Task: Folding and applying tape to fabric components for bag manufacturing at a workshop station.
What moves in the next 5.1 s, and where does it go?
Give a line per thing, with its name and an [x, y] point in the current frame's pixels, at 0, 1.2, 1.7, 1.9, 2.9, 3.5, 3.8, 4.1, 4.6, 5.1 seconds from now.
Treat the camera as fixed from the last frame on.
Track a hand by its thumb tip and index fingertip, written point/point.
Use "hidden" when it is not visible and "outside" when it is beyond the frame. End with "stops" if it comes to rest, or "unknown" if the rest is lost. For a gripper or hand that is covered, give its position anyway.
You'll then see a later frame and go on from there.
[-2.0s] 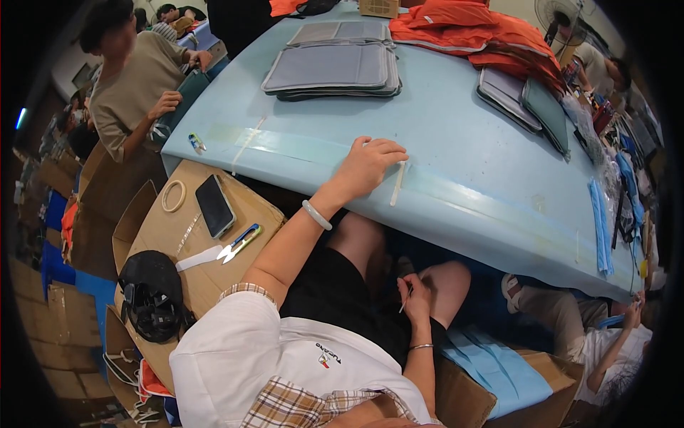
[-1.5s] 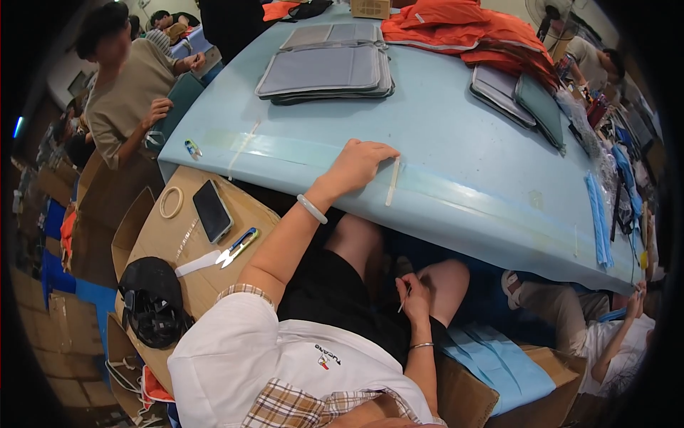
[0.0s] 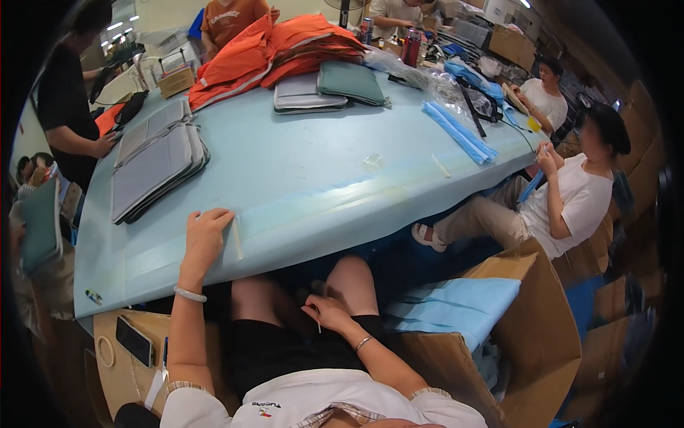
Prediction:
thin pen-like stick: [318, 320] [328, 318] [330, 317] [330, 316] [331, 315] hidden hidden hidden [332, 313] [330, 315]
left hand: [216, 225]/[230, 214] [282, 264]/[291, 248] [383, 356]/[396, 351] [388, 362]/[400, 358] [383, 370]/[401, 345] [412, 356]/[418, 340] [408, 384]/[425, 370] outside outside outside/[350, 425]
right hand: [303, 307]/[309, 305] [311, 305]/[315, 302] [313, 305]/[318, 302] [312, 304]/[317, 302] [313, 303]/[319, 302] [310, 299]/[315, 299] [319, 296]/[323, 295] [316, 299]/[321, 298] [315, 301]/[321, 301] [311, 304]/[317, 302]

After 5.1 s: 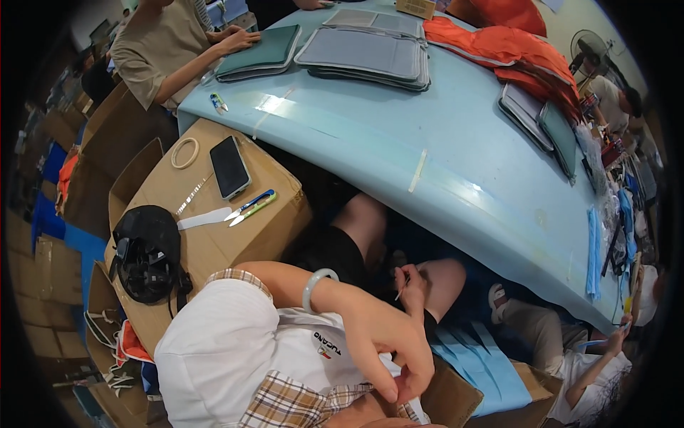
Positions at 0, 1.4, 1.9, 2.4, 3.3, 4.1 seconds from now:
roll of cream tape: [185, 153] [195, 126] [382, 167] [414, 228] [418, 247] [393, 239]
thin pen-like stick: [402, 289] [410, 283] [434, 267] [453, 271] [456, 280] [450, 260]
left hand: [379, 399]/[393, 399] [196, 138]/[194, 137] [346, 151]/[360, 154] [385, 214]/[392, 219] [396, 239]/[399, 241] [379, 237]/[384, 235]
right hand: [397, 268]/[402, 270] [405, 266]/[408, 270] [425, 241]/[423, 242] [444, 237]/[434, 237] [444, 248]/[442, 250] [432, 239]/[436, 240]

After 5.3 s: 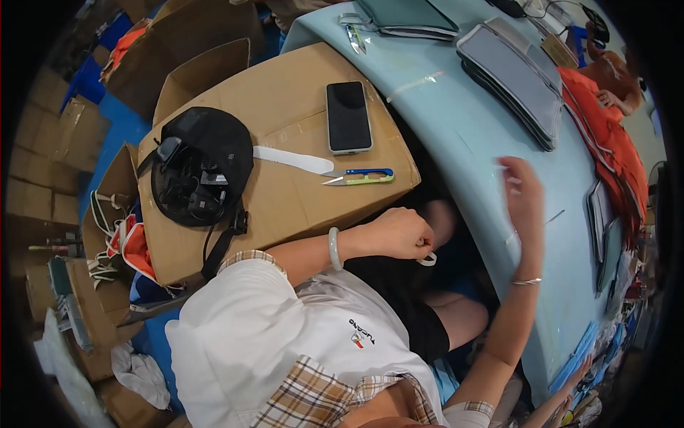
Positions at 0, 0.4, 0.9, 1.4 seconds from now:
roll of cream tape: [426, 256] [411, 251] [431, 242] [459, 256]
blue and green thread snips: [361, 177] [356, 171] [488, 236] [468, 305]
left hand: [425, 250]/[424, 248] [415, 248]/[425, 231] [435, 242]/[431, 237] [468, 256]/[463, 251]
right hand: [510, 177]/[507, 166] [371, 179]/[369, 171] [471, 242]/[486, 226] [452, 300]/[466, 299]

